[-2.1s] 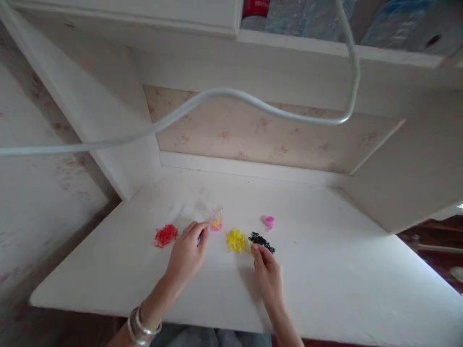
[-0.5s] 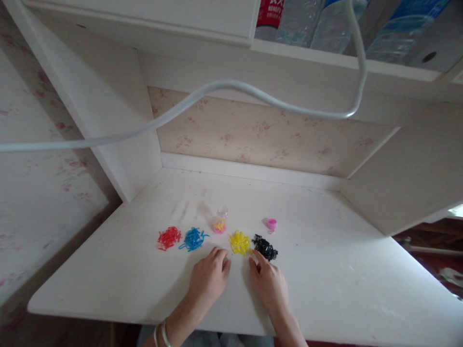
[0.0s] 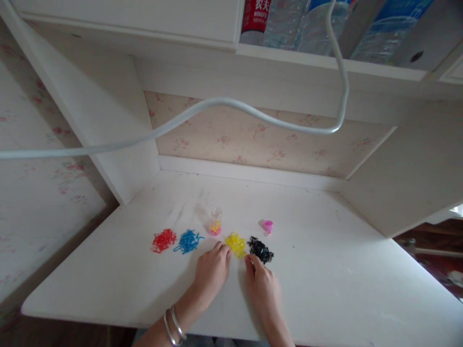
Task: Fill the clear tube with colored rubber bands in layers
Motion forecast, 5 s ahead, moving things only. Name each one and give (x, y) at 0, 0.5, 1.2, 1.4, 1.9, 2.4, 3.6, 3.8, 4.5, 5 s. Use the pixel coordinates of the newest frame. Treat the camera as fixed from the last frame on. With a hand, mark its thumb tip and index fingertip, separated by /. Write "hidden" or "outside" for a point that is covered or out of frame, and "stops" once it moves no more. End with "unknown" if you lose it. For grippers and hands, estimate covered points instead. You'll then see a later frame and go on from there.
yellow rubber band: hidden (224, 240) (215, 210) (218, 213) hidden hidden hidden hidden hidden hidden
yellow rubber band: hidden hidden hidden (245, 257) (248, 253) (223, 205) hidden hidden hidden hidden
left hand: (227, 252)/(230, 254) (221, 242)/(224, 247) (210, 208)/(213, 208) (212, 209)/(214, 209) (209, 224)/(213, 224) (220, 263)/(225, 264) (215, 252)/(218, 254) (214, 246)/(216, 247) (213, 209)/(213, 207) (211, 216)/(212, 214)
right hand: (250, 261)/(245, 260) (250, 261)/(244, 261) (250, 264)/(245, 264) (250, 261)/(246, 262) (250, 253)/(247, 257) (228, 199)/(225, 209) (243, 259)/(241, 256) (246, 257)/(241, 258) (251, 256)/(245, 257) (252, 255)/(247, 256)

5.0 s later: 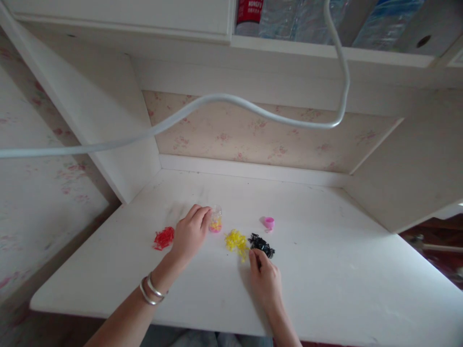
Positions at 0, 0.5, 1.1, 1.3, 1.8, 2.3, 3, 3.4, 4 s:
yellow rubber band: hidden (243, 254) (251, 248) (249, 242) (219, 254) (215, 254) (218, 253) (217, 254) hidden
left hand: (211, 213)/(211, 212) (207, 264)/(211, 267) (207, 266)/(211, 270) (207, 268)/(210, 273) (214, 257)/(219, 254) (211, 256)/(216, 256) (214, 257)/(220, 260) (215, 259)/(220, 262) (214, 261)/(219, 265)
right hand: (252, 252)/(248, 254) (247, 258)/(243, 258) (253, 247)/(250, 248) (251, 241)/(249, 242) (221, 250)/(221, 261) (217, 251)/(216, 258) (220, 253)/(217, 256) (218, 255)/(217, 255) (226, 220)/(225, 222)

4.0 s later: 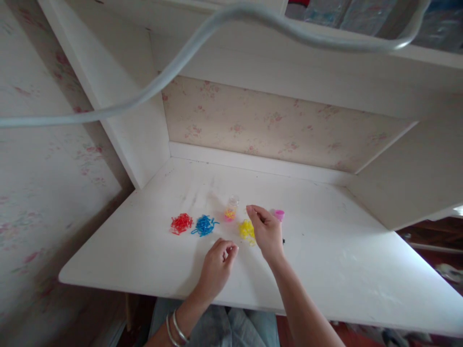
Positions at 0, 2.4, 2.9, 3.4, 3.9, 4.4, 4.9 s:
yellow rubber band: hidden hidden hidden hidden (257, 219) (236, 193) hidden
left hand: (235, 246)/(238, 251) (231, 199)/(231, 199) (233, 196)/(234, 198) (234, 224)/(236, 227) (244, 237)/(244, 239) (239, 234)/(240, 235) (238, 230)/(243, 228)

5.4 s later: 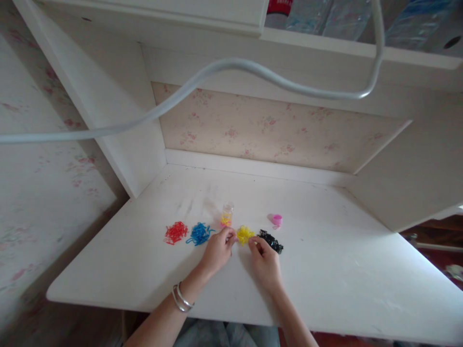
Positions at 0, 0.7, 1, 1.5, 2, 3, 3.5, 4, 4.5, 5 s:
left hand: (237, 236)/(238, 237) (238, 219)/(237, 218) (230, 197)/(228, 196) (230, 201)/(232, 199) (231, 227)/(233, 227) (232, 238)/(235, 239) (232, 238)/(236, 239) (237, 239)/(239, 239) (231, 204)/(231, 200) (229, 204)/(229, 199)
right hand: (251, 240)/(248, 240) (251, 246)/(245, 245) (255, 244)/(248, 243) (257, 242)/(251, 242) (264, 240)/(257, 241) (234, 199)/(230, 202) (250, 228)/(246, 232) (249, 250)/(245, 249) (251, 250)/(246, 250) (255, 249)/(249, 247)

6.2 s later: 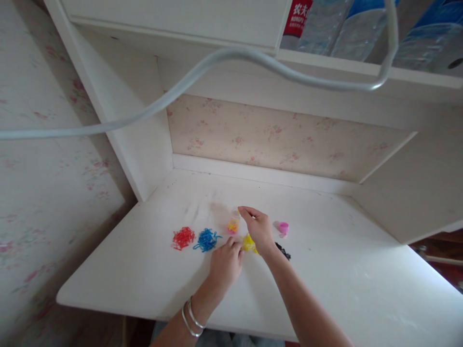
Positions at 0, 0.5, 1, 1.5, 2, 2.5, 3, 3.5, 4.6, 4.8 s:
yellow rubber band: hidden hidden (244, 244) (241, 210) hidden hidden hidden hidden hidden hidden
yellow rubber band: hidden hidden hidden hidden (262, 252) (258, 220) (238, 211) hidden hidden hidden
left hand: (240, 252)/(241, 252) (239, 250)/(241, 253) (241, 243)/(244, 247) (239, 207)/(239, 207) (235, 222)/(235, 222) (252, 267)/(253, 260) (249, 266)/(252, 261) (248, 265)/(250, 265) (240, 216)/(239, 215) (238, 209)/(238, 208)
right hand: (241, 208)/(237, 208) (259, 231)/(254, 231) (263, 256)/(260, 260) (266, 258)/(261, 255) (267, 256)/(262, 254) (262, 221)/(258, 222) (243, 208)/(239, 209) (255, 222)/(250, 223) (263, 263)/(258, 263) (262, 263)/(258, 264)

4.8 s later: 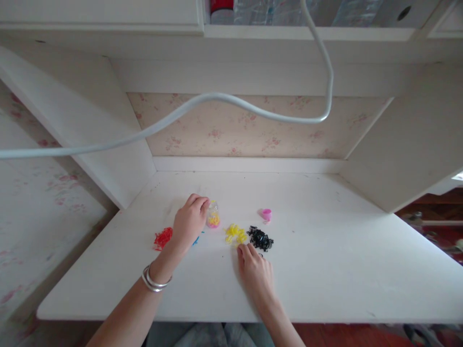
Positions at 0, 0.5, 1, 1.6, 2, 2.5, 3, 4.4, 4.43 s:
left hand: (208, 202)/(210, 202) (201, 212)/(203, 212) (210, 257)/(215, 261) (207, 258)/(213, 262) (207, 258)/(213, 261) (223, 248)/(222, 246) (221, 239)/(224, 240) (220, 235)/(224, 237) (222, 238)/(226, 239)
right hand: (242, 251)/(239, 253) (241, 251)/(238, 252) (224, 217)/(220, 219) (212, 201)/(210, 203) (225, 213)/(223, 215) (239, 250)/(236, 249) (242, 248)/(241, 245) (243, 234)/(240, 234) (242, 231)/(239, 231)

